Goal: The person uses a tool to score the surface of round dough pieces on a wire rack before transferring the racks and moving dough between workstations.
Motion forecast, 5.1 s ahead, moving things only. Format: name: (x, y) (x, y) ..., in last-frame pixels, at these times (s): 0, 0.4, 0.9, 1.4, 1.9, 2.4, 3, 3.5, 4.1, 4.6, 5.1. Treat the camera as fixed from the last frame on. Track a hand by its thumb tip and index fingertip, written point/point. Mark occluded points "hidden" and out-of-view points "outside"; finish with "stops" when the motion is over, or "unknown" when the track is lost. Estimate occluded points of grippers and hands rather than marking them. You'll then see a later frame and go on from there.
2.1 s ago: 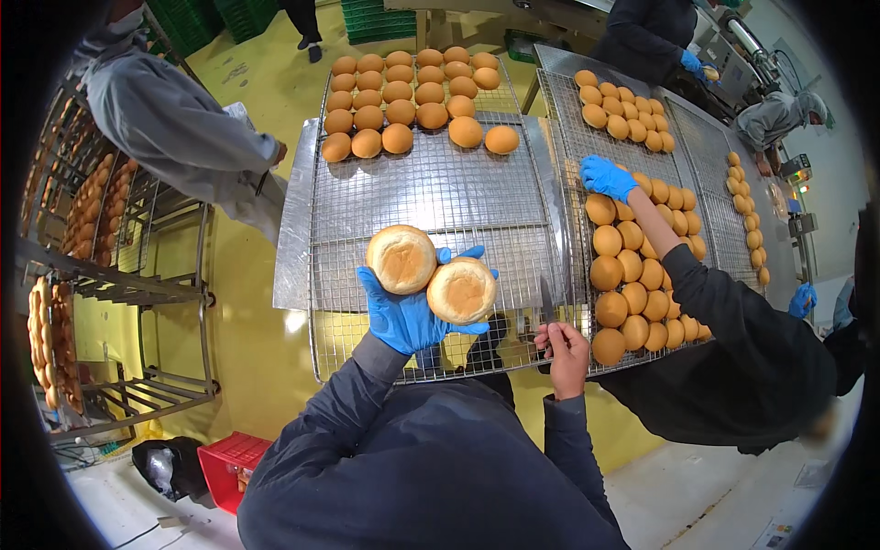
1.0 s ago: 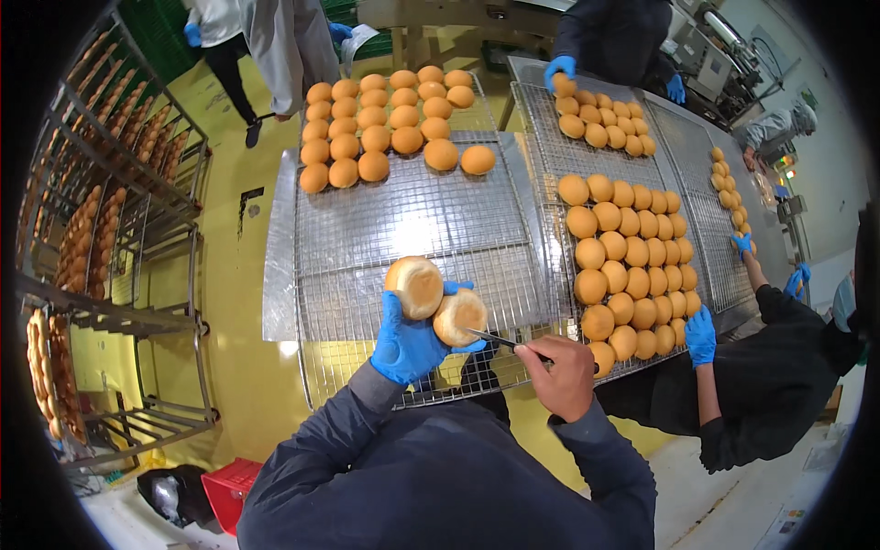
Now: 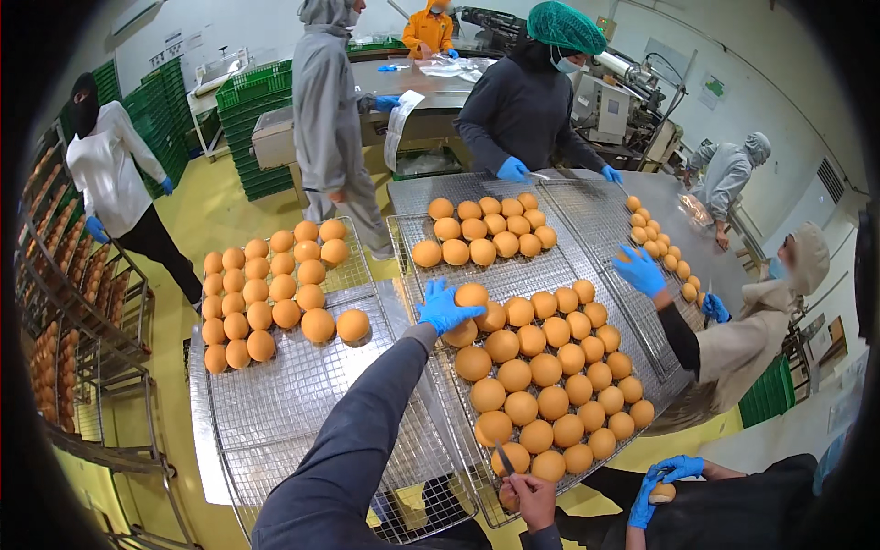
black-handled knife: (507, 465) (484, 476) (433, 497) (388, 516) (406, 521) (418, 523) (507, 482) (527, 479) (535, 472) stops
round golden bun: (472, 298) (400, 458) (407, 517) (375, 496) (363, 505) (368, 508) (411, 390) (431, 332) (427, 340) stops
round golden bun: (419, 338) (438, 296) (438, 296) (438, 296) (438, 296) (438, 296) (438, 296) (438, 296) (438, 296) (449, 286) (467, 291)
left hand: (478, 311)/(450, 284) (371, 438)/(391, 408) (368, 510)/(370, 497) (349, 498)/(368, 486) (321, 491)/(353, 482) (330, 493)/(364, 489) (423, 397)/(409, 373) (440, 338)/(430, 313) (488, 322)/(493, 298) (443, 294)/(448, 265) (438, 356)/(431, 320)
right hand: (512, 476)/(505, 481) (488, 481)/(481, 485) (426, 504)/(421, 504) (397, 526)/(387, 518) (411, 529)/(409, 526) (419, 530)/(419, 528) (515, 496)/(510, 498) (534, 493)/(529, 493) (541, 483)/(535, 485) stops

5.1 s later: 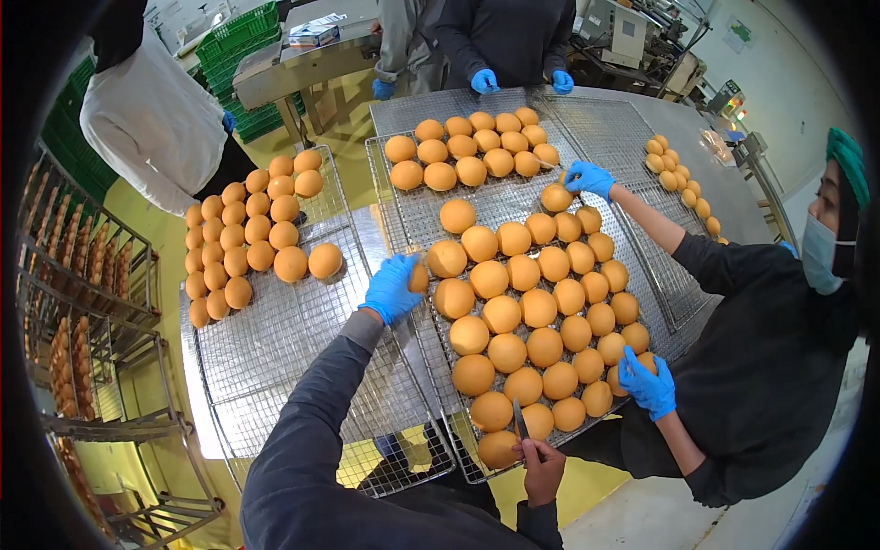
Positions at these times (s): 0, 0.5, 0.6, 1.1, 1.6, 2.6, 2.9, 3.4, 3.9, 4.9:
black-handled knife: (521, 425) (522, 436) (523, 432) (495, 430) (438, 466) (389, 467) (369, 501) (351, 500) (398, 484) (421, 444)
round golden bun: (414, 276) (423, 255) (425, 250) (435, 226) stops
round golden bun: (290, 264) (290, 264) (290, 264) (291, 278) (299, 393) (330, 423) stops
round golden bun: (326, 261) (326, 261) (326, 261) (332, 280) (341, 414) (302, 445) (314, 466) (335, 465) (365, 465) (400, 454)
left hand: (425, 289)/(417, 249) (465, 221)/(456, 196) (460, 216)/(452, 192) (347, 286)/(324, 265) (354, 431)/(336, 387) (272, 427)/(305, 414) (280, 443)/(321, 434) (305, 434)/(350, 441) (346, 434)/(376, 444) (371, 454)/(378, 431)
right hand: (527, 442)/(521, 441) (527, 449)/(521, 449) (528, 449)/(522, 449) (498, 447)/(491, 448) (439, 476)/(435, 472) (393, 477)/(385, 475) (368, 495)/(372, 493) (377, 504)/(381, 501) (413, 502)/(414, 499) (398, 455)/(411, 442)

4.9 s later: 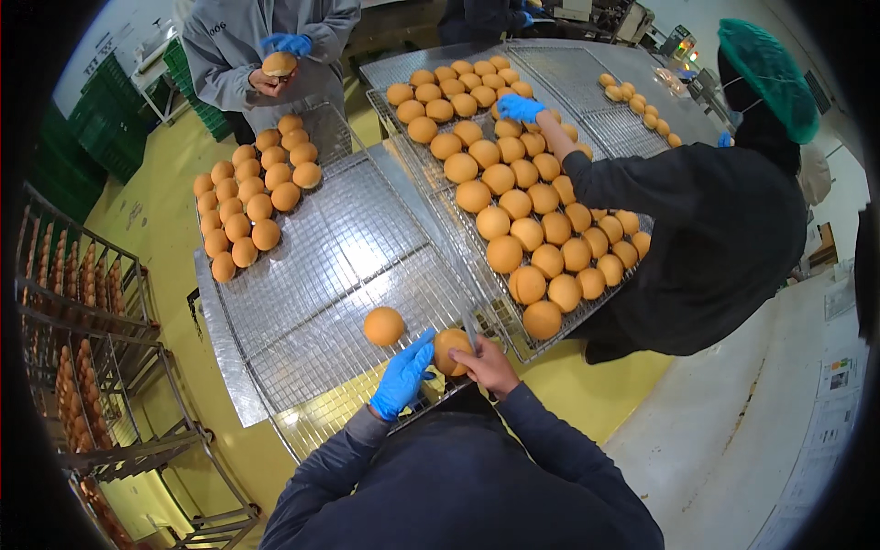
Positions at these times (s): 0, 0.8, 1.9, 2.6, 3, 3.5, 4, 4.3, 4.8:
black-handled knife: (472, 334) (433, 146) (318, 480) (282, 336) (276, 226) (312, 327) (336, 463) (316, 482) (300, 487)
round golden bun: (384, 326) (380, 329) (396, 370) (438, 301) (463, 132) stops
round golden bun: (452, 352) (485, 127) stops
round golden bun: (245, 252) (245, 252) (245, 252) (245, 252) (238, 255) (308, 304) (312, 329) (311, 362) (278, 337)
round golden bun: (265, 235) (265, 235) (265, 235) (265, 235) (262, 237) (350, 301) (358, 325) (356, 354) (359, 351)
left hand: (429, 349)/(429, 332) (380, 323)/(379, 305) (362, 345)/(408, 344) (408, 316)/(414, 302) (282, 228)/(253, 223) (369, 303)/(340, 279) (383, 332)/(351, 299) (385, 355)/(347, 327) (376, 350)/(352, 331)
right hand: (454, 348)/(460, 337) (478, 277)/(471, 276) (456, 376)/(460, 375) (442, 304)/(445, 302) (466, 297)/(463, 290) (462, 344)/(458, 337) (431, 401)/(433, 400) (420, 404)/(422, 402) (423, 384)/(422, 380)

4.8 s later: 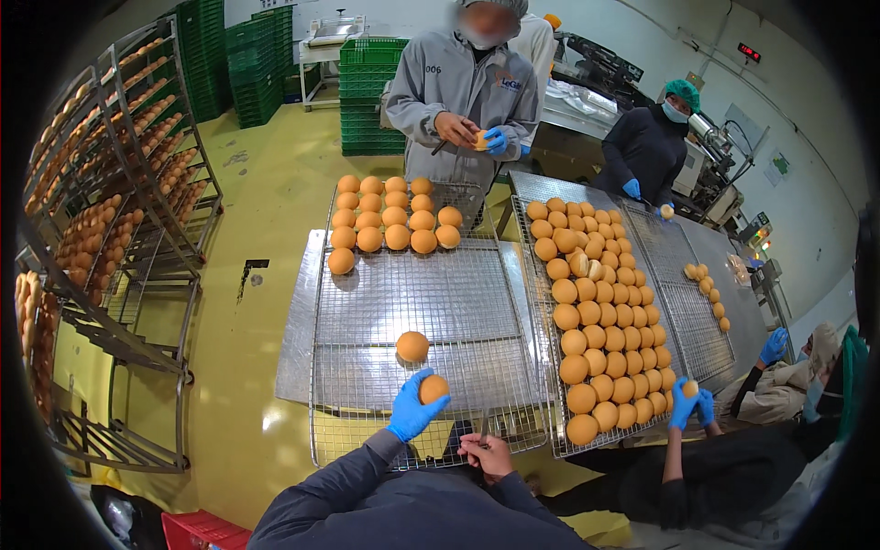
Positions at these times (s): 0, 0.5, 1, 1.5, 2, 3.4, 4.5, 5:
black-handled knife: (484, 430) (473, 428) (476, 423) (427, 399) stops
round golden bun: (433, 390) (424, 400) (434, 417) (428, 408) (409, 399) (388, 389) (395, 390) (399, 388)
left hand: (446, 397)/(429, 374) (415, 386)/(423, 381) (428, 399)/(451, 404) (421, 390)/(449, 392) (397, 381)/(424, 377) (370, 372)/(399, 366) (375, 375)/(404, 369) (390, 382)/(405, 370)
right hand: (464, 443)/(462, 440) (460, 452)/(458, 446) (463, 446)/(460, 441) (479, 432)/(478, 426) (477, 430)/(470, 414) (475, 462)/(465, 446) (474, 470)/(477, 472) (492, 521)/(486, 515)

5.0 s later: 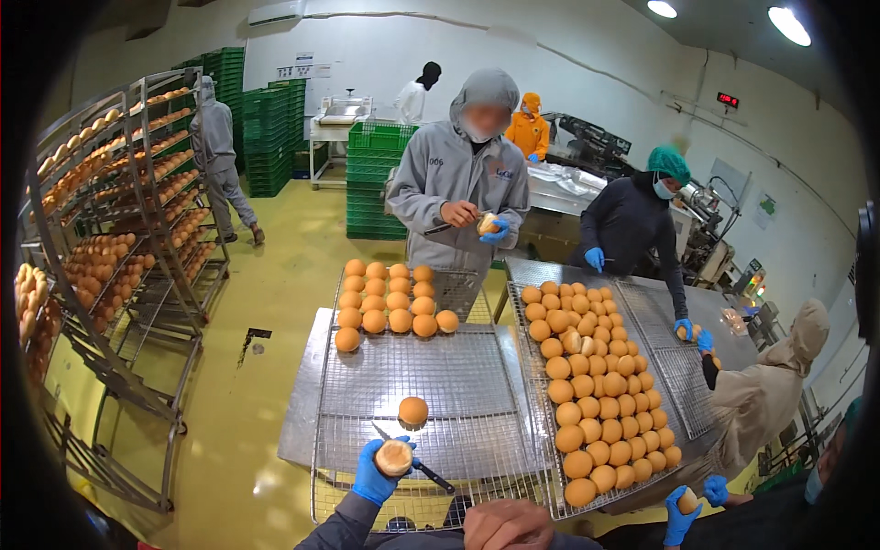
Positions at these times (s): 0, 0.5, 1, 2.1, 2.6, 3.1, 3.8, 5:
black-handled knife: (417, 462) (417, 462) (417, 462) (469, 469) (742, 363) (810, 318) (672, 325) (480, 442)
round golden bun: (393, 458) (388, 459) (421, 470) (406, 466) (401, 458) (391, 466) (405, 466) (420, 475)
left hand: (385, 452)/(399, 442) (380, 448)/(402, 442) (410, 458)/(437, 453) (389, 444)/(418, 445) (381, 437)/(414, 440) (376, 446)/(400, 440) (380, 448)/(410, 447) (409, 456)/(427, 455)
right hand: outside/(480, 549) (466, 506)/(464, 498) (445, 501)/(455, 470) (460, 499)/(461, 495) (722, 348)/(733, 352) (777, 387)/(784, 390) (667, 374)/(687, 370) (489, 477)/(492, 481)

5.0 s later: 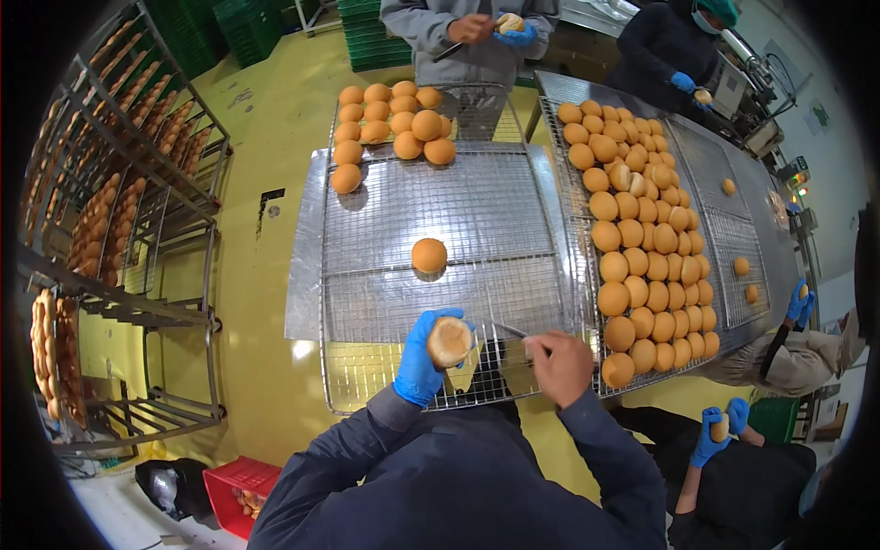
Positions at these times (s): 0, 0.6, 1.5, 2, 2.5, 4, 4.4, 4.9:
black-handled knife: (520, 334) (541, 337) (565, 341) (518, 323) (533, 374) (571, 345) (542, 332) (577, 355)
round golden bun: (429, 256) (429, 256) (429, 256) (429, 256) (429, 256) (438, 272) (466, 333) (491, 281)
round golden bun: (448, 341) (537, 335) hidden hidden hidden hidden hidden hidden
round golden bun: (426, 125) (426, 125) (408, 242) (456, 333) (458, 338) (628, 224) stops
left hand: (435, 318)/(456, 315) (505, 337)/(508, 325) (410, 243)/(410, 230) (438, 307)/(466, 300) (435, 313)/(464, 307) (446, 276)/(443, 259) (439, 302)/(470, 305) (489, 294)/(489, 258)
right hand: (529, 351)/(531, 355) (551, 326)/(544, 331) (566, 342)/(556, 343) (522, 336)/(524, 338) (529, 371)/(532, 377) (557, 349)/(552, 343) (535, 341)/(528, 344) (556, 361)/(553, 363)

